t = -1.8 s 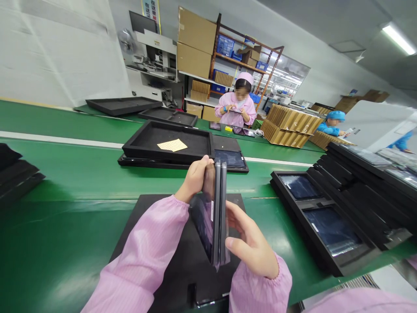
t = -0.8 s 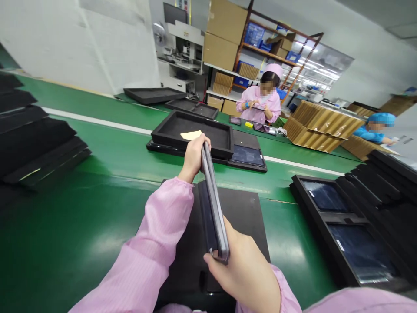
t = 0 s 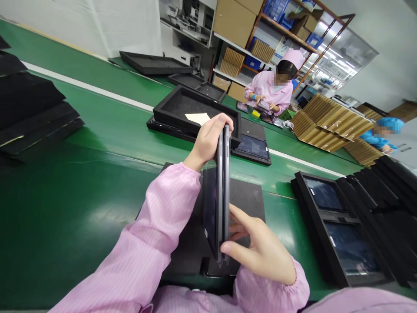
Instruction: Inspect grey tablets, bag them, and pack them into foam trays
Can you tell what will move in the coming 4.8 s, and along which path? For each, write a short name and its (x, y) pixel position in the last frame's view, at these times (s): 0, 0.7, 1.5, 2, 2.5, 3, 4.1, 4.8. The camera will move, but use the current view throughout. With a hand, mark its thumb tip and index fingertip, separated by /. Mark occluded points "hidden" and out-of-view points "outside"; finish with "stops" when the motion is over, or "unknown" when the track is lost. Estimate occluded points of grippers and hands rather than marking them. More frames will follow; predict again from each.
grey tablet: (226, 193) (235, 199) (242, 200) (245, 198) (241, 193) (244, 194) (213, 195) (198, 168)
grey tablet: (216, 197) (222, 200) (230, 201) (231, 201) (228, 196) (229, 196) (202, 196) (191, 167)
left hand: (229, 109)/(230, 133) (244, 118)/(238, 138) (251, 124)/(244, 144) (256, 124)/(247, 144) (245, 120)/(241, 138) (248, 124)/(246, 143) (209, 104)/(214, 131) (185, 103)/(193, 128)
right hand: (218, 245)/(216, 199) (237, 232)/(218, 213) (245, 231)/(259, 240) (245, 234)/(255, 243) (246, 212)/(262, 233) (243, 222)/(248, 241) (245, 193)/(240, 188) (206, 119)/(210, 118)

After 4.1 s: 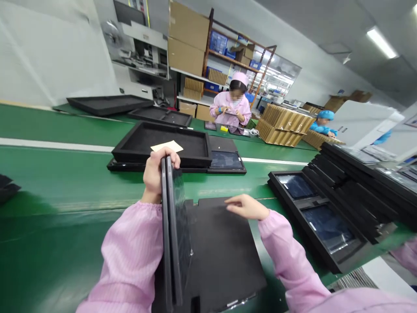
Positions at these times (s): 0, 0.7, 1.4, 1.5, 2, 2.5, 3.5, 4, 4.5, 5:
grey tablet: (179, 228) (163, 204) (167, 205) stops
grey tablet: (167, 233) (156, 204) (160, 207) stops
yellow sticker sheet: (167, 146) (166, 148) (164, 147) (166, 145) (184, 139) (184, 157) (188, 155) (194, 155) (201, 159) (204, 160)
left hand: (153, 148)/(172, 164) (135, 148)/(153, 165) (139, 149)/(155, 165) (138, 149)/(155, 165) (141, 150)/(156, 165) (141, 147)/(155, 164) (142, 149)/(156, 165) (143, 148)/(156, 164) stops
right hand: (225, 210)/(219, 206) (174, 147)/(178, 145) (173, 144)/(176, 143) (175, 139)/(178, 138) (189, 127)/(190, 127) (185, 143)/(187, 143) (186, 139)/(187, 138) (191, 141)/(193, 141) (199, 144)/(201, 144) (204, 142)/(206, 143)

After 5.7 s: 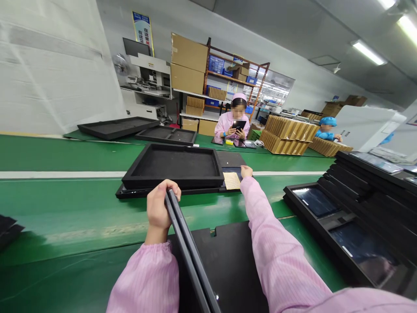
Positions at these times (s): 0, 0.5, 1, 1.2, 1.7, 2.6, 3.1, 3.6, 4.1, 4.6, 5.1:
grey tablet: (194, 251) (205, 283) (210, 287) (209, 283) (209, 282) (209, 281) (208, 280) (213, 268) (215, 264) stops
grey tablet: (186, 253) (197, 287) (202, 290) (201, 287) (200, 286) (200, 287) (199, 284) (202, 273) (204, 269) stops
left hand: (164, 182)/(175, 196) (172, 181)/(186, 197) (179, 183)/(194, 198) (177, 182)/(193, 197) (178, 183)/(196, 197) (183, 181)/(198, 196) (183, 181)/(197, 197) (185, 180)/(199, 195) stops
right hand: (235, 160)/(237, 159) (239, 180)/(240, 180) (221, 289)/(214, 275) (222, 307)/outside (228, 285)/(220, 306) (227, 291)/(219, 310) (226, 292)/(216, 312) (230, 281)/(226, 297) (234, 280)/(227, 296) (235, 279)/(226, 297) (237, 276)/(229, 292)

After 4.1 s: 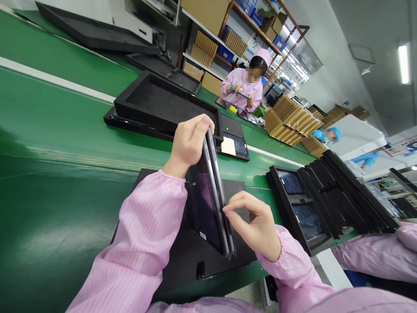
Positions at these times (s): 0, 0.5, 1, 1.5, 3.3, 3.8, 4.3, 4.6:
grey tablet: (221, 193) (218, 194) (219, 193) hidden (218, 104) (210, 115) (207, 114) (204, 115)
grey tablet: (207, 196) (207, 196) (207, 195) (209, 198) (164, 196) (165, 192) (166, 189) (167, 189)
black foam tray: (167, 105) (167, 105) (167, 105) (167, 105) (167, 105) (167, 105) (176, 106) (175, 107)
left hand: (212, 113)/(212, 138) (212, 113)/(211, 138) (211, 113)/(211, 139) (214, 116)/(212, 139) (153, 107)/(149, 116) (155, 105)/(151, 115) stops
right hand: (228, 210)/(222, 217) (229, 209)/(222, 217) (231, 208)/(224, 215) (227, 200)/(230, 192) (224, 104)/(224, 105) (218, 113)/(218, 114) (203, 118)/(206, 114) (195, 130)/(198, 126)

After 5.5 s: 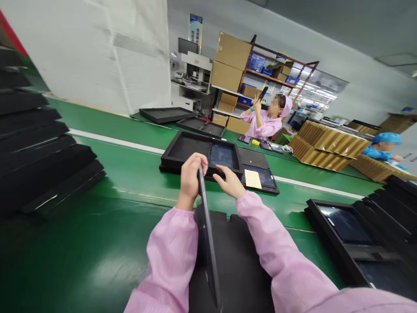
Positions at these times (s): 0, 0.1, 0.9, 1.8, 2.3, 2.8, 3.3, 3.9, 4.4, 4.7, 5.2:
grey tablet: (208, 237) (210, 240) (219, 244) (228, 250) (234, 274) (241, 281) (251, 261) (261, 257) (263, 258) (262, 258) (257, 269)
left hand: (202, 155)/(204, 165) (209, 155)/(213, 168) (218, 156)/(224, 170) (224, 163)/(235, 175) (247, 195)/(253, 197) (257, 220)/(264, 206) (279, 262)/(298, 264) (289, 266)/(288, 246) (292, 266)/(288, 242) (289, 269)/(285, 244) (274, 231)/(277, 193)
right hand: (211, 177)/(210, 170) (216, 196)/(212, 196) (224, 220)/(228, 232) (236, 232)/(241, 240) (240, 231)/(250, 247) (243, 233)/(250, 254) (248, 269)/(254, 283) (254, 265)/(258, 276) (254, 268)/(252, 270) (251, 265)/(253, 272) (244, 238)/(244, 239)

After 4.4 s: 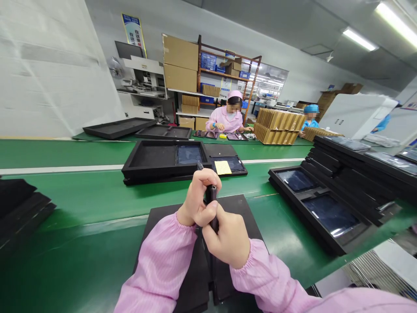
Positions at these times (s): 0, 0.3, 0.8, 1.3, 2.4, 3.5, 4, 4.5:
grey tablet: (210, 209) (210, 209) (211, 220) (207, 223) (215, 213) (200, 227) (196, 228) (190, 222)
clear plastic bag: hidden hidden hidden hidden (215, 213) (200, 227) (196, 228) (94, 282)
left hand: (219, 201)/(214, 188) (218, 204)/(213, 191) (210, 187)/(212, 162) (216, 189)/(217, 167) (213, 164)/(214, 181) (171, 255)/(166, 236) (183, 259)/(184, 235) (176, 261)/(172, 239)
right hand: (211, 221)/(210, 224) (209, 221)/(211, 225) (205, 208)/(207, 208) (206, 210)/(204, 210) (218, 231)/(226, 240) (217, 230)/(216, 209) (219, 219)/(221, 221) outside

